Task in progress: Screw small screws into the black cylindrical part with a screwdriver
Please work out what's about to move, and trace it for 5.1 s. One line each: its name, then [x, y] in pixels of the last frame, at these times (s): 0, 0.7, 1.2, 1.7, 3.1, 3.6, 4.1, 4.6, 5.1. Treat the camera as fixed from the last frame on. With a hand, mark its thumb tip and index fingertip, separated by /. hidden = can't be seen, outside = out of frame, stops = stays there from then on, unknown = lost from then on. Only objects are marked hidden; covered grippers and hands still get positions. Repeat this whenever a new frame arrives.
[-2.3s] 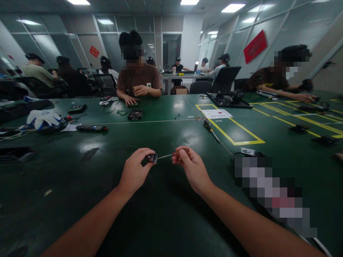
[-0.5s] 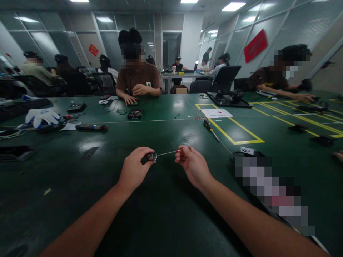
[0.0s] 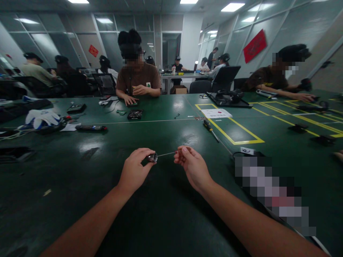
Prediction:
small red-handled screwdriver: [175, 152] [175, 153] [174, 155] [174, 154] [170, 157] [170, 157] [171, 156] [174, 156] [174, 155]
right hand: [182, 146]/[179, 149] [181, 147]/[178, 150] [182, 145]/[175, 151] [180, 147]/[177, 151] [174, 156]/[170, 154] [175, 157]/[170, 154] [175, 155]/[171, 153] [180, 147]/[174, 153] [178, 148]/[176, 151]

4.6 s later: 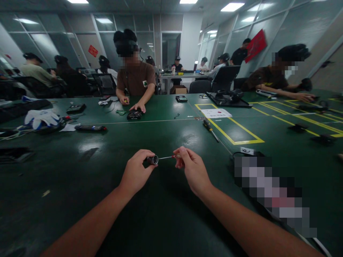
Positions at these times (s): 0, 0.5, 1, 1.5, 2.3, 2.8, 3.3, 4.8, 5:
right hand: [180, 147]/[173, 153] [178, 148]/[176, 152] [182, 146]/[179, 149] [181, 148]/[178, 149] [181, 149]/[178, 150] [179, 150]/[177, 152] [180, 150]/[177, 151] [177, 153]/[174, 153] [181, 150]/[177, 147]

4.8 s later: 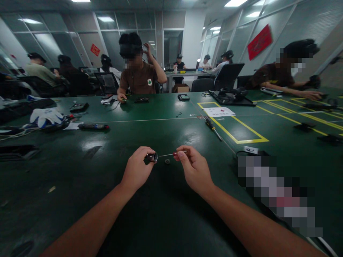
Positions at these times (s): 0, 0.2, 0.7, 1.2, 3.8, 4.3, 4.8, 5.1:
black cylindrical part with silver rim: [152, 158] [152, 158] [161, 164] hidden hidden hidden [60, 146] [132, 145]
small red-handled screwdriver: [174, 154] [177, 150] [184, 142] [184, 143] [176, 149] [176, 150] [174, 167] [179, 158]
left hand: [153, 160]/[155, 156] [154, 161]/[156, 156] [158, 167]/[166, 157] [169, 163]/[169, 161] unknown
right hand: [179, 152]/[176, 151] [183, 148]/[180, 146] [181, 152]/[181, 143] [181, 151]/[181, 143] [176, 155]/[174, 149] [176, 155]/[174, 149] [172, 155]/[174, 159] [170, 159]/[173, 161]

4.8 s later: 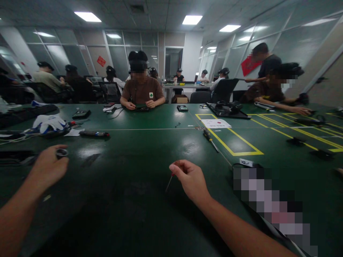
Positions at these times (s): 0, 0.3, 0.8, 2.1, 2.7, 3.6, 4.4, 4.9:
black cylindrical part with silver rim: [62, 153] [132, 154] [154, 166] [155, 171] stops
small red-handled screwdriver: [171, 177] [176, 168] [174, 169] [170, 171] [168, 171] [175, 164] [170, 166] [173, 164]
left hand: [69, 154]/[69, 149] [135, 159]/[138, 146] [155, 169]/[158, 160] [156, 174]/[159, 165] [155, 174]/[159, 163] [156, 175]/[162, 166] [155, 173]/[158, 162] [155, 174]/[159, 163]
right hand: [170, 165]/[171, 169] [168, 170]/[170, 172] [184, 162]/[178, 161] [175, 167]/[169, 171] [171, 170]/[168, 172] [180, 156]/[178, 160] [171, 167]/[170, 162] [178, 159]/[176, 160]

